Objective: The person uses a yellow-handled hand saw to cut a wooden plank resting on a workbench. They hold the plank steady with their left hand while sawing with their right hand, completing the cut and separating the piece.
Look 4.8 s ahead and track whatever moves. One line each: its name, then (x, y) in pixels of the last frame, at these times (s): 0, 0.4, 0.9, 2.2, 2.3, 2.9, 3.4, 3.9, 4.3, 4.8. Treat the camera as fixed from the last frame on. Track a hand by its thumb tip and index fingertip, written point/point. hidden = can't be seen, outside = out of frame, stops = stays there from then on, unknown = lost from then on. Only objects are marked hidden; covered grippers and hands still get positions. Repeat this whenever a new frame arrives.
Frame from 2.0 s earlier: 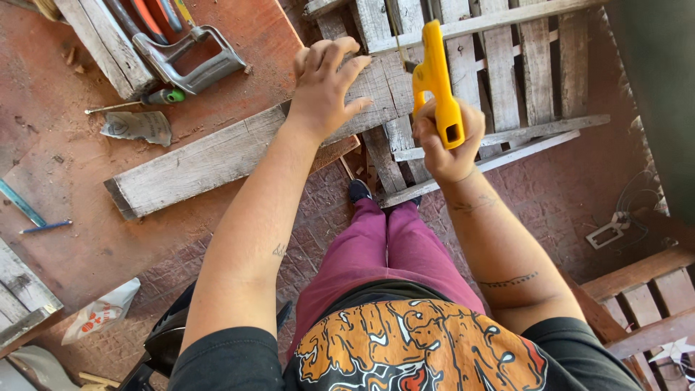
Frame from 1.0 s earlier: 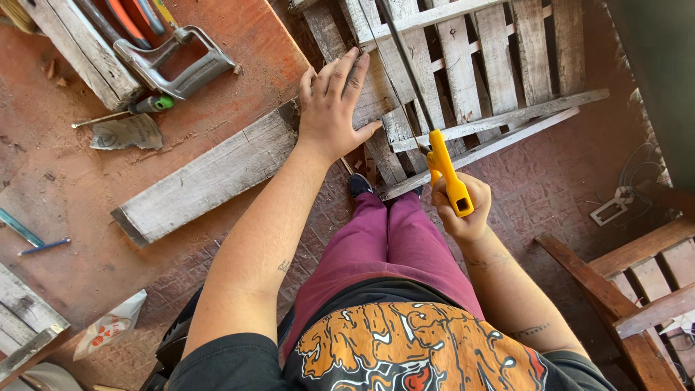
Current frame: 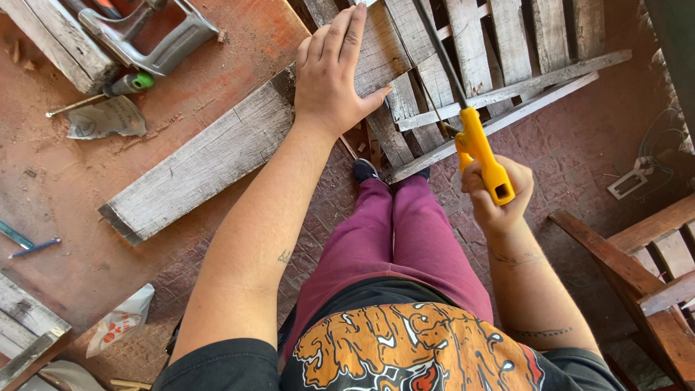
yellow-handled hacksaw: (469, 117) (469, 113) (479, 111) (466, 114) (461, 88) (439, 58) (448, 76) (471, 130) (473, 135) (454, 97)
weathered grey wooden plank: (250, 133) (248, 135) (251, 133) (262, 129) (262, 131) (260, 136) (254, 134) (259, 132) (265, 126) (264, 125)
left hand: (390, 90)/(360, 10) (392, 85)/(357, 11) (389, 85)/(360, 20) (389, 86)/(349, 17) (388, 85)/(347, 18) (393, 84)/(343, 14) (392, 83)/(346, 4) stops
right hand: (472, 179)/(465, 185) (476, 186)/(474, 187) (479, 183)/(478, 191) (465, 160)/(464, 168) (460, 138)/(458, 150) (453, 123)/(450, 131) (455, 132)/(475, 159) (481, 190)/(480, 198) (479, 188)/(474, 193) (463, 148)/(469, 167)

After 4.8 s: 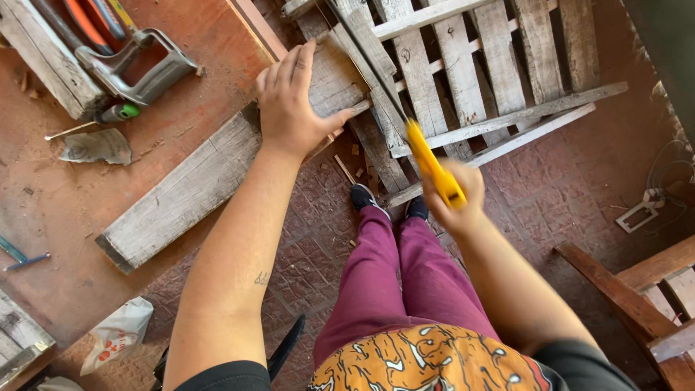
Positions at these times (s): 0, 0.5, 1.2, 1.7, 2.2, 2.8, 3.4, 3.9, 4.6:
yellow-handled hacksaw: (413, 128) (391, 106) (358, 104) (318, 58) (359, 104) (385, 144) (310, 31) (332, 56) (362, 92)
weathered grey wooden plank: (233, 152) (232, 148) (183, 178) (173, 161) (193, 154) stops
left hand: (357, 111)/(310, 43) (360, 111)/(309, 39) (315, 110)/(307, 73) (274, 53)/(265, 36) (323, 114)/(271, 35) (308, 87)/(272, 35) (317, 93)/(275, 48) (322, 97)/(277, 40) (320, 94)/(277, 39)
right hand: (423, 178)/(430, 197) (400, 172)/(403, 174) (374, 173)/(385, 175) (343, 143)/(346, 141) (372, 178)/(382, 183) (396, 216)/(405, 224) (346, 118)/(347, 130) (367, 140)/(382, 154) (389, 178)/(391, 182)

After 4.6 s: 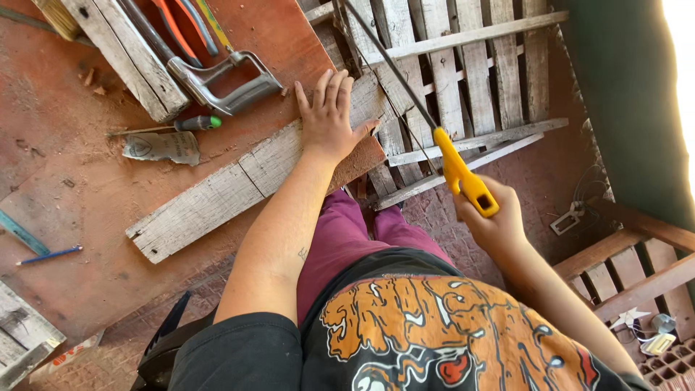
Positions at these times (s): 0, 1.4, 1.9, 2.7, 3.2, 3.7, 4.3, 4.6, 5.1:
yellow-handled hacksaw: (440, 136) (429, 119) (396, 77) (391, 92) (451, 154) (382, 82) (457, 182) (375, 67) (416, 124)
right hand: (457, 198)/(457, 201) (446, 182)/(451, 189) (404, 137)/(415, 147) (411, 149)/(420, 159) (464, 217)/(465, 217) (403, 145)/(406, 150) (469, 231)/(480, 250) (388, 128)/(395, 134) (433, 182)/(438, 188)

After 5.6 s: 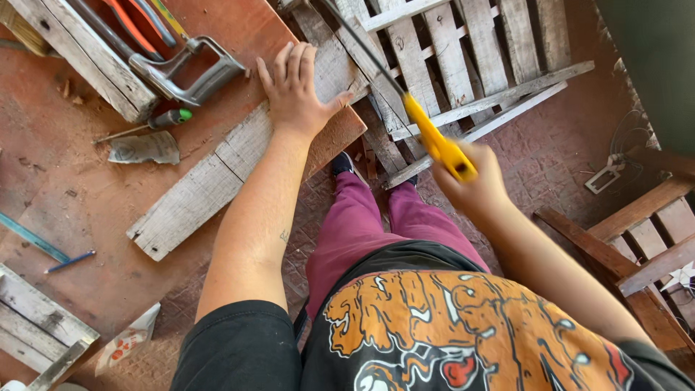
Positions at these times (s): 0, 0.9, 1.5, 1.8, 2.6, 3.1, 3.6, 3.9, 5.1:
yellow-handled hacksaw: (409, 101) (394, 95) (386, 124) (380, 109) (362, 87) (365, 100) (378, 120) (350, 98) (369, 121)
weathered grey wooden plank: (248, 147) (247, 147) (251, 145) (253, 140) (254, 142) (252, 134) (255, 136) (262, 126) (273, 118)
left hand: (355, 95)/(311, 47) (355, 96)/(311, 50) (349, 95)/(307, 52) (350, 98)/(305, 52) (346, 102)/(305, 55) (351, 98)/(309, 52) (324, 67)/(311, 44) (320, 61)/(309, 50) (316, 56)/(307, 47)
right hand: (435, 164)/(430, 166) (417, 149)/(424, 161) (405, 178)/(410, 166) (405, 161)/(408, 159) (386, 146)/(391, 136) (391, 161)/(396, 146) (406, 177)/(412, 170) (380, 153)/(390, 148) (404, 175)/(408, 161)

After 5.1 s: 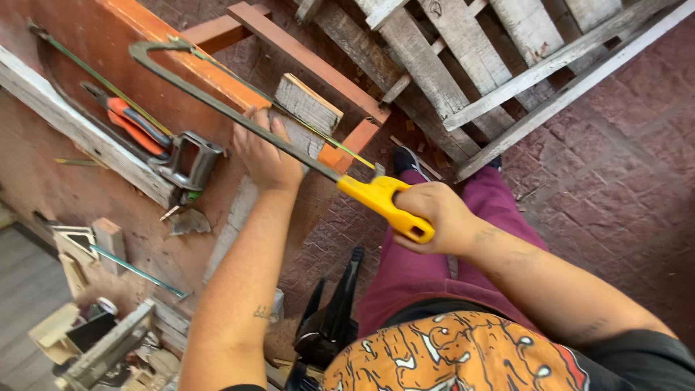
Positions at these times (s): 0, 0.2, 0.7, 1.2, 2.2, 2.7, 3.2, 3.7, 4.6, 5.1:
yellow-handled hacksaw: (339, 180) (282, 155) (315, 147) (370, 166) (377, 173) (338, 146) (308, 125) (342, 136) (393, 164) (380, 184)
weathered grey wooden plank: (245, 198) (246, 196) (245, 203) (240, 210) (242, 212) (244, 210) (243, 216) (246, 213) stops
left hand: (274, 120)/(268, 109) (273, 119)/(266, 104) (282, 120)/(275, 106) (275, 116)/(277, 109) (274, 114)/(279, 110) (277, 114)/(276, 109) (271, 113)/(274, 108) (276, 111)/(282, 106) (286, 106)/(281, 101) (277, 116)/(282, 109)
right hand: (390, 235)/(395, 216) (336, 208)/(335, 187) (364, 205)/(363, 182) (410, 225)/(410, 226) (405, 227)/(417, 236) (373, 198)/(385, 207) (355, 179)/(373, 188) (382, 194)/(401, 208) (415, 233)/(428, 238) (413, 248)/(429, 260)

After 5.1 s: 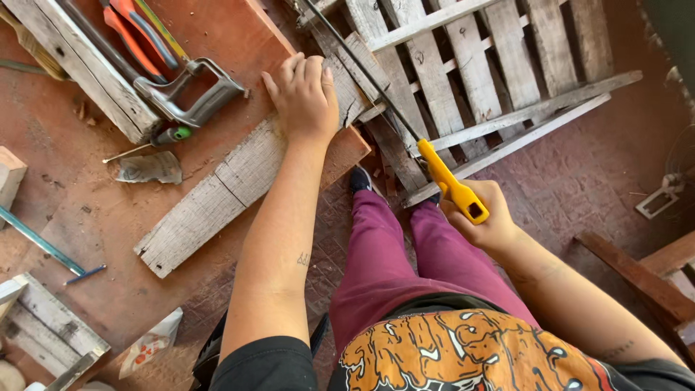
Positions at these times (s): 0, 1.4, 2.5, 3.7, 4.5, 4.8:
yellow-handled hacksaw: (424, 146) (384, 109) (396, 103) (429, 133) (375, 34) (371, 75)
right hand: (443, 206)/(455, 218) (404, 168)/(411, 177) (427, 184)/(437, 194) (453, 216)/(462, 219) (409, 109)/(403, 116) (396, 146)/(404, 149)

